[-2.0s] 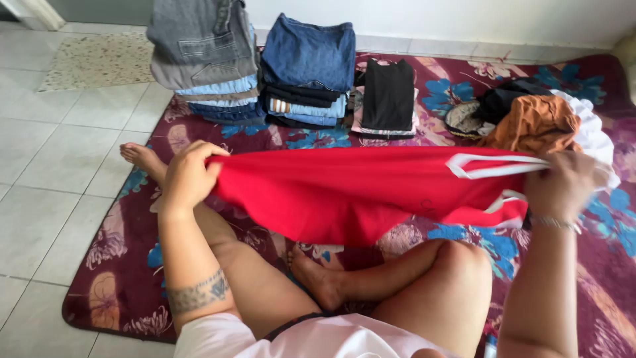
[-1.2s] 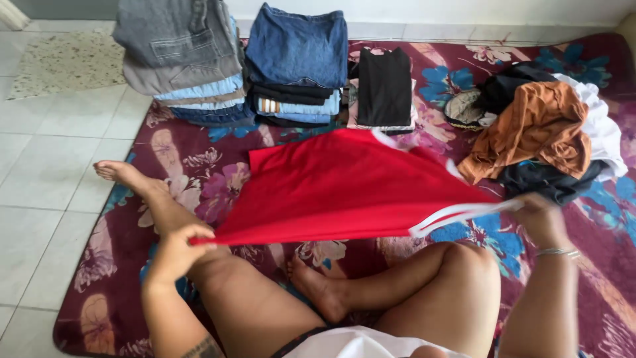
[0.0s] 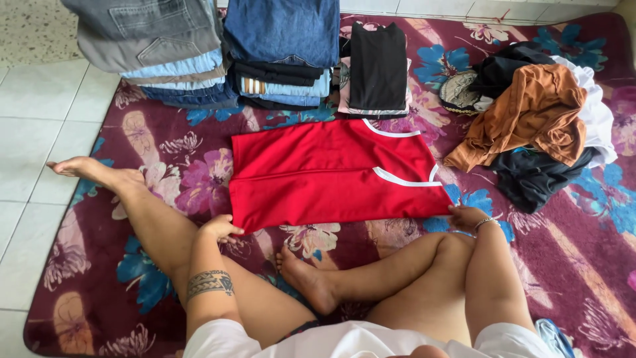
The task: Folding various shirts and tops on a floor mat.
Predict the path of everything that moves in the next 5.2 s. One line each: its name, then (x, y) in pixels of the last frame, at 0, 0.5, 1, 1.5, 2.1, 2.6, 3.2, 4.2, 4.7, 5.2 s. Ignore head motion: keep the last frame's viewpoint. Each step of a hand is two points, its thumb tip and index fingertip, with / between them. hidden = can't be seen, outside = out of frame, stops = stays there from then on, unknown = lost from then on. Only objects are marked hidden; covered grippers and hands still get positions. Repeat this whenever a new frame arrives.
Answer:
red tank top with white trim: (336, 177) (336, 198) (342, 203) (346, 194) (346, 220) (344, 222) (344, 229) (366, 216) (357, 213) (369, 182)
left hand: (243, 224)/(241, 221) (230, 240)/(225, 229) (256, 180)/(253, 175) (245, 169)/(242, 161) (239, 232)/(240, 230) (236, 228)/(218, 221) (239, 228)/(227, 227) (324, 209)/(322, 199) (302, 218)/(296, 212) (130, 194)/(92, 162)
right hand: (448, 204)/(446, 212) (461, 224)/(466, 234) (447, 181)/(451, 177) (445, 173)/(444, 173) (457, 204)/(458, 194) (448, 192)/(453, 189) (446, 194)/(458, 184) (388, 209)/(394, 212) (399, 214)/(411, 196) (387, 142)/(359, 152)

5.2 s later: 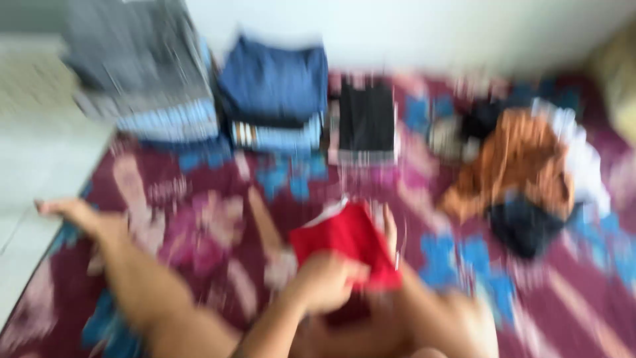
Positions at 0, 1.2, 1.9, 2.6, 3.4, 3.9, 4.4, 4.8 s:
red tank top with white trim: (346, 244) (316, 247) (393, 59) (385, 112) (375, 118) stops
rust-orange garment: (515, 164) (515, 164) (515, 164) (515, 164) (531, 152) outside hidden hidden
left hand: (98, 246)/(59, 213) (304, 273)/(311, 267) (381, 85)/(379, 85) (369, 153)/(369, 156) (387, 246)/(384, 228) (380, 266)/(382, 247) (375, 270)/(373, 247) (378, 271)/(375, 247)
right hand: (368, 192)/(340, 201) (332, 267)/(337, 269) (405, 215)/(397, 213) (402, 215)/(396, 215) (439, 208)/(454, 209) (466, 217)/(468, 207) (444, 208)/(452, 198) (507, 195)/(533, 189)

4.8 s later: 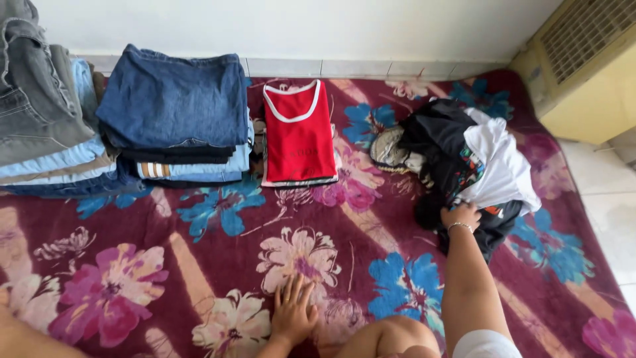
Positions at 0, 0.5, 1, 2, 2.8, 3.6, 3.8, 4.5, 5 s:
white polo shirt with grey collar: (499, 164) (481, 228) (199, 350) (222, 289) (252, 357) outside outside outside (253, 354)
left hand: (315, 306)/(311, 279) (325, 303)/(312, 274) (155, 323)/(112, 315) (192, 333)/(181, 311) (260, 336)/(261, 324) (246, 330)/(244, 320) (226, 322)/(226, 313) (219, 312)/(227, 308) (212, 300)/(223, 293)
right hand: (443, 205)/(465, 196) (407, 276)/(428, 286) (340, 237)/(375, 252) (305, 281)/(311, 253) outside/(281, 345) (305, 279)/(303, 272) (315, 283)/(306, 275) (313, 297)/(298, 289) (320, 284)/(313, 255)

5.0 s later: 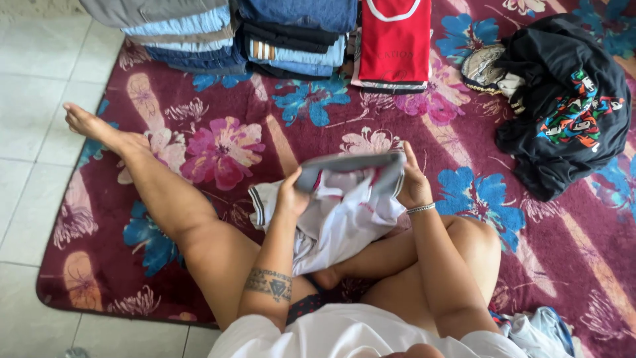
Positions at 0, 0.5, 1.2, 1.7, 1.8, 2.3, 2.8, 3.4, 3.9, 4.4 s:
left hand: (300, 169)/(309, 167) (331, 184)/(328, 180) (326, 168)/(322, 170) (339, 171)/(336, 171) (340, 171)/(337, 170) (344, 176)/(343, 175) (348, 184)/(348, 179) (342, 192)/(340, 192) (341, 188)/(343, 188) (343, 196)/(339, 191)
right hand: (400, 171)/(394, 148) (349, 193)/(346, 200) (340, 184)/(344, 190) (342, 178)/(338, 177) (343, 179)/(338, 176) (346, 180)/(341, 179) (351, 187)/(349, 187) (345, 198)/(351, 197) (343, 198)/(347, 193) (349, 203)/(352, 199)

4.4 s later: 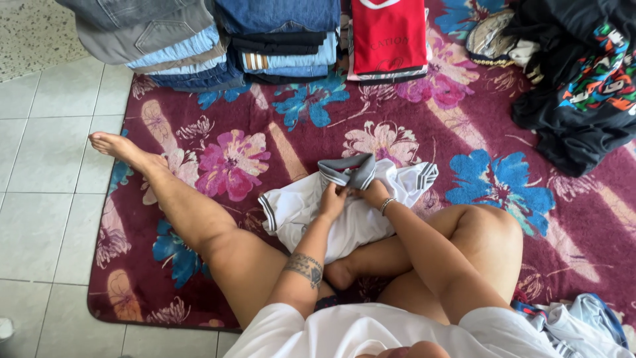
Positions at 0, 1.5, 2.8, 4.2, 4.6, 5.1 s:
white polo shirt with grey collar: (344, 209) (230, 100) (330, 150) (355, 160) stops
left hand: (347, 187)/(343, 183) (87, 171)/(83, 171) (266, 184)/(254, 174) (240, 183)/(246, 169) (288, 179)/(280, 172) (273, 178)/(268, 170)
right hand: (354, 193)/(358, 189) (407, 5)/outside (454, 168)/(441, 159) (482, 150)/(478, 146) (447, 163)/(447, 166) (482, 147)/(477, 148)

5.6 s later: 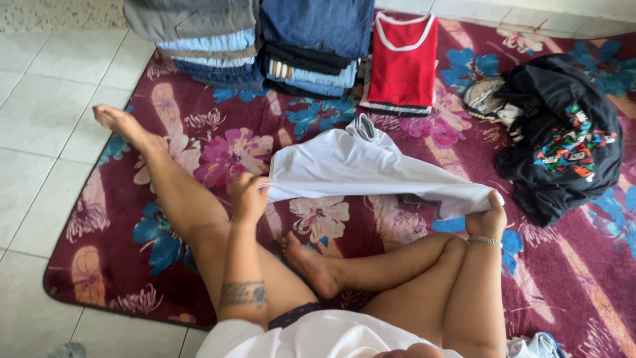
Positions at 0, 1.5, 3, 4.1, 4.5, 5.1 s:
white polo shirt with grey collar: (366, 171) (350, 199) (343, 173) (343, 194) (347, 193) (341, 190)
left hand: (267, 186)/(268, 181) (244, 213)/(246, 207) (245, 204)/(241, 199) (251, 207)/(239, 205) (274, 188)/(272, 180) (425, 197)/(411, 185)
right hand: (496, 194)/(483, 186) (453, 239)/(452, 242) (447, 210)/(456, 203) (427, 192)/(443, 183) (428, 191)/(440, 177) (425, 189)/(427, 172)

